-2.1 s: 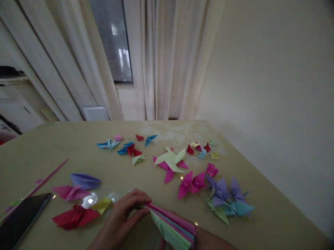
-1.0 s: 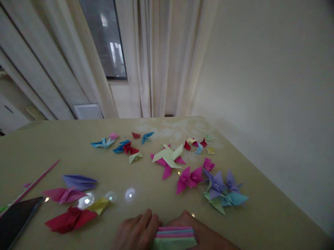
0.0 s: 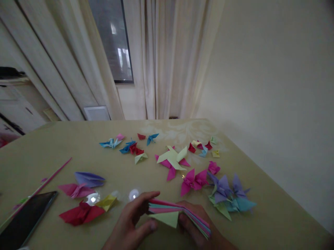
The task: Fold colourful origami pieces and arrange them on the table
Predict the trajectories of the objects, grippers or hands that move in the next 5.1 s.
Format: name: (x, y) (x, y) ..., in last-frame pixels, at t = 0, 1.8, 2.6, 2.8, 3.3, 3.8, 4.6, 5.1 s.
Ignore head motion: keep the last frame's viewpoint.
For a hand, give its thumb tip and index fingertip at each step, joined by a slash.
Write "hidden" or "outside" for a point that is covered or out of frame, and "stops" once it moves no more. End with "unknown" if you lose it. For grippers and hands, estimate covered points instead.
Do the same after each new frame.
stack of folded coloured papers: (178, 215) (180, 228) (177, 233) (177, 233) (179, 226) (178, 218) (183, 201) (194, 207)
purple folded paper: (90, 179) (90, 179) (90, 179) (90, 179) (90, 179) (90, 179) (138, 164) (172, 210)
left hand: (154, 221)/(155, 196) (154, 206)/(152, 209) (165, 225)/(161, 218) (166, 227)/(161, 221) (166, 227)/(165, 213) (140, 197)/(145, 193) (126, 175)/(129, 168) (154, 208)/(157, 204)
right hand: (179, 215)/(176, 228) (173, 246)/(165, 203) (174, 246)/(163, 218) outside/(163, 218) (177, 236)/(165, 213) (173, 219)/(174, 239) (179, 200)/(178, 224) (176, 212)/(179, 237)

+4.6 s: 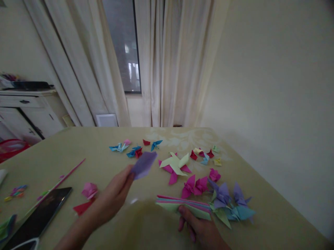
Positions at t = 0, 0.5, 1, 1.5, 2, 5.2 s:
stack of folded coloured papers: (184, 206) (194, 211) (183, 215) (178, 211) (178, 212) (176, 204)
purple folded paper: (144, 165) (173, 210) (175, 221) (179, 223) (179, 224) (174, 214)
left hand: (133, 176)/(135, 170) (156, 208)/(159, 205) (156, 214)/(159, 212) (159, 216)/(160, 215) (159, 216)/(158, 219) unknown
right hand: (180, 204)/(179, 230) (176, 213)/(179, 240) (173, 225)/(173, 242) (172, 224)/(168, 233) (174, 224)/(166, 230) (178, 210)/(179, 238)

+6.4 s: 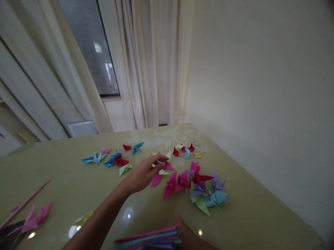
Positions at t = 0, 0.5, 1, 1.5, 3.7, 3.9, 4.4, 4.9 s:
stack of folded coloured papers: (150, 238) (163, 229) (160, 218) (154, 231) (140, 222) stops
purple folded paper: (157, 247) (159, 238) (153, 226) (144, 239) (133, 229) stops
light pink origami crane: (35, 219) (35, 219) (35, 219) (35, 219) hidden (79, 210) (101, 194) (174, 164)
yellow origami piece: (83, 219) (83, 219) (120, 195) (145, 178) (191, 158) (191, 158) hidden hidden
small pale green origami piece: (125, 169) (125, 169) (125, 169) (125, 169) (186, 140) (188, 139) hidden hidden
left hand: (165, 167)/(170, 165) (150, 241)/(146, 245) (103, 210)/(105, 200) (144, 173)/(150, 173) (65, 206)/(65, 204) (89, 193)/(90, 189) (107, 188)/(107, 182) (127, 155)/(129, 153)
right hand: (151, 249)/(150, 245) outside/(158, 232) (159, 229)/(157, 227) (155, 243)/(148, 233) (188, 143)/(186, 137) (188, 142)/(188, 136) (155, 157)/(156, 155) (176, 164)/(175, 165)

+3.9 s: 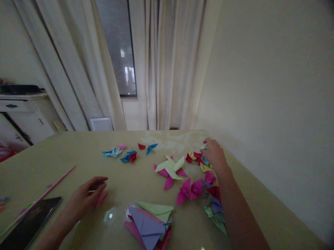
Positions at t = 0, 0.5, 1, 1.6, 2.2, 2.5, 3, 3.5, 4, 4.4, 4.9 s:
light pink origami crane: (99, 198) (122, 187) (197, 170) hidden hidden hidden hidden hidden hidden hidden hidden
blue origami crane: (127, 157) (127, 157) (128, 159) (129, 161) (161, 173) (204, 207) (223, 209) (222, 196) (207, 183) stops
small blue origami piece: hidden hidden hidden hidden (135, 171) (178, 166) (197, 151) (189, 164) stops
small red origami piece: (133, 158) (133, 158) (133, 158) (133, 158) (133, 158) (133, 158) (133, 158) (136, 169) (139, 181) (153, 167) (196, 157)
small blue origami piece: (107, 153) (107, 153) (107, 153) (107, 153) (107, 153) (107, 153) (107, 153) (107, 153) (107, 153) (107, 153) (117, 153)
left hand: (107, 184)/(107, 181) (125, 182)/(124, 177) (144, 154)/(145, 152) (131, 159)/(130, 161) (138, 176)/(141, 157) (185, 177)/(184, 150) (205, 164)/(199, 143) (146, 161)/(147, 156) (144, 182)/(146, 169) (149, 173)/(146, 160) (123, 151)/(118, 146)
right hand: (203, 149)/(203, 143) (173, 159)/(173, 158) (195, 170)/(193, 171) (196, 175)/(193, 168) (164, 173)/(160, 171) (207, 205)/(198, 198) (229, 210)/(216, 199) (225, 195)/(215, 180) (191, 171)/(184, 163) (163, 164)/(160, 166) (199, 148)/(196, 144)

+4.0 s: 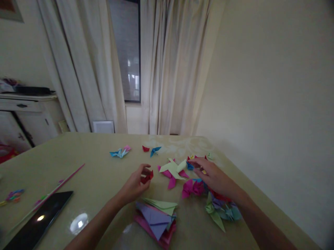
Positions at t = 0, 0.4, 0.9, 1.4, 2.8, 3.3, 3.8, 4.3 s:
small red origami piece: (147, 178) (160, 165) (198, 159) hidden hidden hidden hidden hidden
pale blue origami crane: (121, 153) (121, 153) (122, 153) (129, 150) (171, 167) (192, 159) (201, 200) (201, 200)
small blue origami piece: (114, 153) (114, 153) (124, 153) (134, 153) hidden (188, 158) stops
pale green paper pinwheel: (174, 168) (174, 168) (174, 168) (174, 168) (174, 168) (174, 168) (171, 167) (163, 164)
magenta paper pinwheel: (172, 177) (172, 177) (172, 177) (172, 177) (172, 177) (172, 177) (168, 178) (159, 177)
left hand: (150, 180)/(152, 168) (154, 172)/(152, 160) (128, 152)/(123, 147) (134, 144)/(135, 150) (174, 157)/(174, 155) (161, 153)/(163, 151) (162, 181)/(168, 178) (155, 156)/(154, 154)
right hand: (194, 170)/(187, 163) (168, 163)/(166, 165) (200, 151)/(197, 147) (178, 155)/(176, 150) (172, 164)/(168, 156) (196, 158)/(196, 162) (205, 162)/(202, 161) (202, 159)/(199, 157)

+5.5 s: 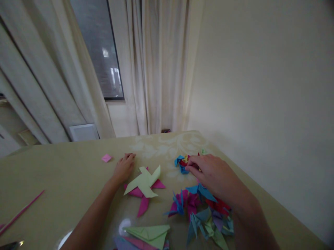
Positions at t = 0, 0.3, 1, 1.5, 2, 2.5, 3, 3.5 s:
stack of folded coloured papers: (145, 238) (145, 238) (145, 238) (145, 238) (145, 238) (145, 238) (145, 238) outside
purple folded paper: (125, 245) (125, 245) (125, 245) (125, 245) (125, 245) (125, 245) (125, 245) outside
small red origami boat: (129, 155) (138, 155) (189, 161) hidden hidden hidden hidden hidden
small pink origami piece: (106, 158) (106, 158) (106, 158) (122, 152) (161, 159) (193, 161) hidden hidden
pale green paper pinwheel: (144, 181) (144, 181) (144, 181) (144, 181) (144, 181) (151, 180) (149, 182) (144, 187)
left hand: (133, 162)/(136, 157) (139, 157)/(140, 159) (130, 156)/(129, 150) (129, 151)/(128, 152) (165, 162)/(169, 153) (152, 193)/(156, 166) unknown
right hand: (189, 168)/(191, 172) (183, 161)/(182, 162) (193, 150)/(191, 149) (190, 149)/(188, 149) (167, 165)/(163, 162) (193, 148)/(191, 149) (190, 153)/(202, 165) (198, 161)/(231, 194)

